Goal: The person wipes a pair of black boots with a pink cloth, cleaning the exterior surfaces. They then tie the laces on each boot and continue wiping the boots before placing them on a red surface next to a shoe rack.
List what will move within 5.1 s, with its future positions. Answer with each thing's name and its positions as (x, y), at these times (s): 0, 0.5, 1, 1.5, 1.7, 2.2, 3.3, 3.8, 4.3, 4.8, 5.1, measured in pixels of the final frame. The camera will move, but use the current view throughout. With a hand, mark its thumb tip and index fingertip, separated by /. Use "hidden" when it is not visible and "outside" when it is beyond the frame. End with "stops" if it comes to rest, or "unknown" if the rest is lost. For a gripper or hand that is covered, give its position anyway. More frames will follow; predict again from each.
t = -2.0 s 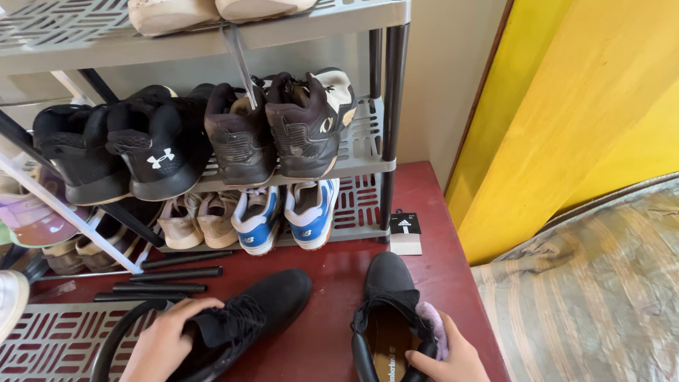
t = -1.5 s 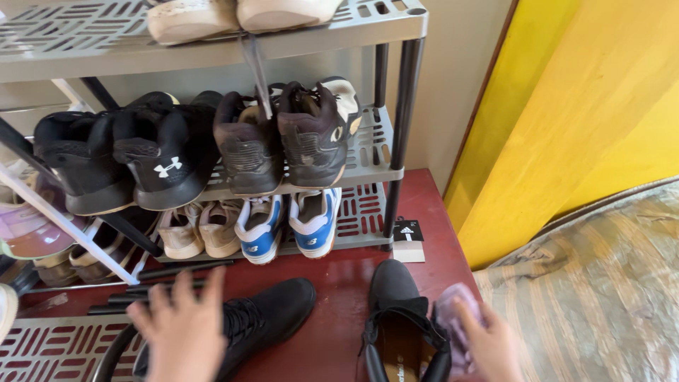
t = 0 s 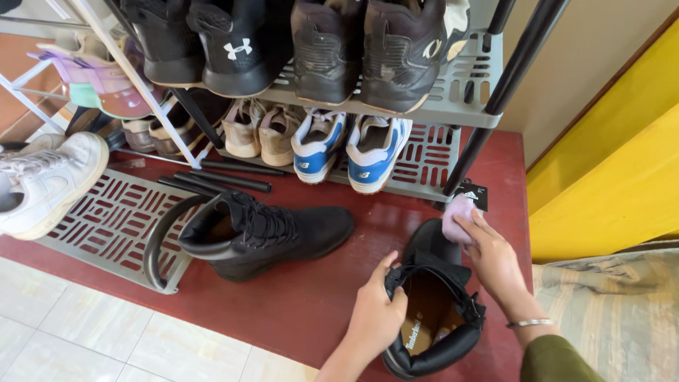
black lace-up boot: (430, 302) (429, 306) (429, 305) (428, 303) (429, 302) (407, 298) (404, 287) (394, 285) (413, 290) (429, 300) (444, 294)
pink cloth: (458, 219) (444, 237) (445, 240) (448, 248) (482, 296) (462, 322) (478, 307) (424, 306) (491, 255) (479, 269) (485, 286)
left hand: (399, 288)/(394, 252) (396, 293)/(401, 265) (395, 293)/(400, 265) (392, 295)/(397, 266) (395, 291)/(400, 263) (363, 285)/(373, 259) (414, 320)/(388, 268) (375, 314)/(354, 262) (433, 331)/(435, 301) (468, 330)/(469, 319) (432, 318)/(440, 294)
right hand: (468, 249)/(453, 224) (460, 260)/(439, 233) (460, 275)/(435, 245) (465, 286)/(444, 257) (481, 286)/(470, 269) (476, 329)/(470, 306) (427, 326)/(420, 294) (431, 343)/(421, 316) (497, 281)/(494, 251) (471, 269)/(492, 257) (477, 261)/(483, 262)

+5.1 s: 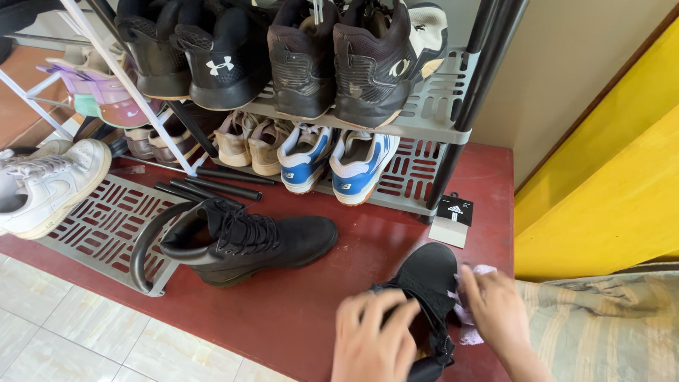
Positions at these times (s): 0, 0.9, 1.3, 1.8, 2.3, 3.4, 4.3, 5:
black lace-up boot: (421, 308) (416, 305) (415, 301) (416, 295) (416, 294) (409, 302) (417, 296) (408, 295)
pink cloth: (470, 302) (476, 275) (476, 275) (476, 275) (476, 275) (476, 275) (565, 278) (345, 244)
left hand: (402, 331)/(410, 307) (395, 293)/(401, 281) (388, 297)/(403, 277) (399, 298)/(410, 275) (402, 320)/(393, 316) (398, 330)/(391, 320) (401, 321)/(404, 315) (395, 334)/(399, 329)
right hand: (462, 276)/(470, 278) (415, 306)/(412, 284) (415, 316)/(417, 300) (426, 310)/(422, 308) (432, 314)/(415, 300) (447, 295)/(460, 271) (546, 283)/(551, 272) (410, 323)/(405, 304)

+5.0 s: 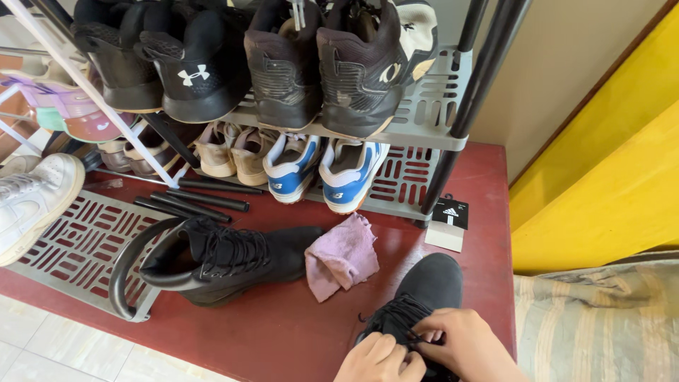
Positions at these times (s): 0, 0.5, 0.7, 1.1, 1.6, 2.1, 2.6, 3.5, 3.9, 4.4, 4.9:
black lace-up boot: (416, 317) (408, 321) (403, 320) (404, 323) (405, 320) (403, 325) (404, 341) (400, 362) (400, 366) (406, 346) (404, 365)
left hand: (404, 362)/(408, 357) (405, 367)/(402, 369) (396, 369)/(392, 367) (355, 333)/(356, 310) (353, 327)/(356, 321) (352, 313)/(345, 328) (342, 309)/(342, 309) (337, 307)/(331, 305) (350, 308)/(345, 310) (349, 301)/(353, 297) (383, 336)/(376, 318)
right hand: (420, 349)/(413, 327) (402, 315)/(402, 292) (426, 362)/(421, 337) (433, 344)/(428, 333) (459, 365)/(457, 354) (458, 361)/(460, 362) (465, 377)/(471, 379) outside (460, 371)/outside (479, 366)/(462, 371) outside

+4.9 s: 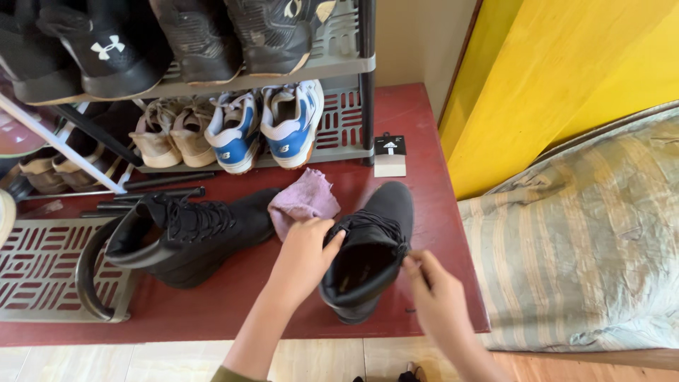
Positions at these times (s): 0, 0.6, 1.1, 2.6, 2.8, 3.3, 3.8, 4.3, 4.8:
black lace-up boot: (367, 251) (399, 258) (404, 241) (399, 233) (400, 234) (400, 230) (405, 231) stops
pink cloth: (303, 202) (303, 202) (303, 202) (369, 300) (372, 303) (372, 299) (370, 308) (371, 312) (367, 303)
left hand: (344, 232)/(336, 224) (352, 203)/(328, 177) (383, 238)/(360, 200) (403, 309)/(401, 291) (399, 314)/(399, 299) (400, 321)/(400, 299) (390, 333)/(390, 311) (389, 336)/(387, 314) (385, 312)/(383, 290)
right hand: (407, 262)/(406, 260) (422, 272)/(434, 239) (385, 310)/(436, 268) (415, 293)/(424, 272) (418, 285)/(424, 274) stops

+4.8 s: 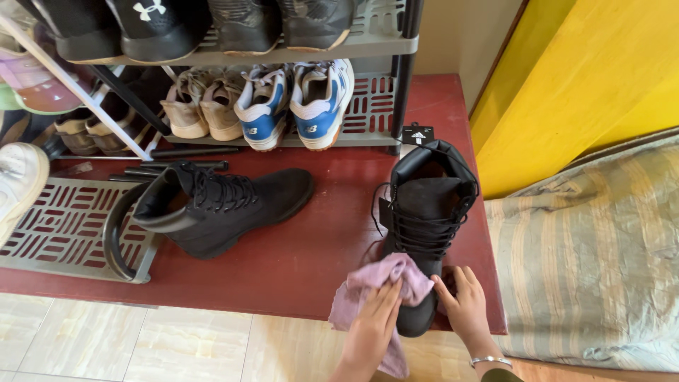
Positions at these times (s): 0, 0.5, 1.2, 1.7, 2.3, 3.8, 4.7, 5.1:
pink cloth: (380, 294) (376, 296) (386, 286) (392, 279) (389, 286) (412, 259) (400, 328) (428, 294)
left hand: (398, 305)/(398, 282) (397, 311)/(395, 287) (412, 308)/(418, 283) (419, 297)/(424, 275) (410, 306)/(410, 283) (417, 288)/(426, 265) (427, 336)/(432, 314) (427, 337)/(435, 319)
right hand: (434, 278)/(444, 274) (434, 278)/(443, 274) (436, 284)/(449, 269) (435, 281)/(448, 268) (436, 282)/(447, 273) (440, 292)/(450, 278) (454, 293)/(449, 270) (434, 300)/(435, 270)

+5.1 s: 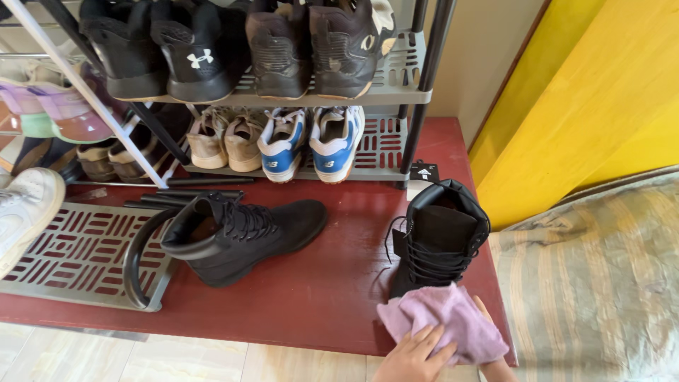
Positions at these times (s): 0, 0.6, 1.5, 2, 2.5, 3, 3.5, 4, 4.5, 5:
black lace-up boot: (437, 257) (440, 259) (439, 263) (431, 258) (439, 261) (438, 262) (440, 262) (445, 262) (448, 263) (449, 274)
pink cloth: (443, 322) (413, 297) (405, 297) (413, 310) (429, 325) (411, 309) (412, 306) (408, 303) (422, 315) (426, 350)
left hand: (443, 364)/(449, 346) (411, 317)/(411, 291) (391, 330)/(401, 303) (414, 367)/(390, 318) (435, 368)/(398, 313) (429, 372)/(390, 313) (421, 361)/(384, 311) (420, 365)/(387, 305) (430, 356)/(388, 298) (416, 356)/(390, 295)
right hand: (443, 328)/(443, 297) (453, 306)/(455, 304) (487, 293)/(474, 293) (404, 357)/(410, 322) (447, 351)/(448, 327) (407, 325)/(403, 307) (403, 331)/(404, 307) (408, 326)/(411, 305) (430, 354)/(422, 327) (443, 363)/(442, 346)

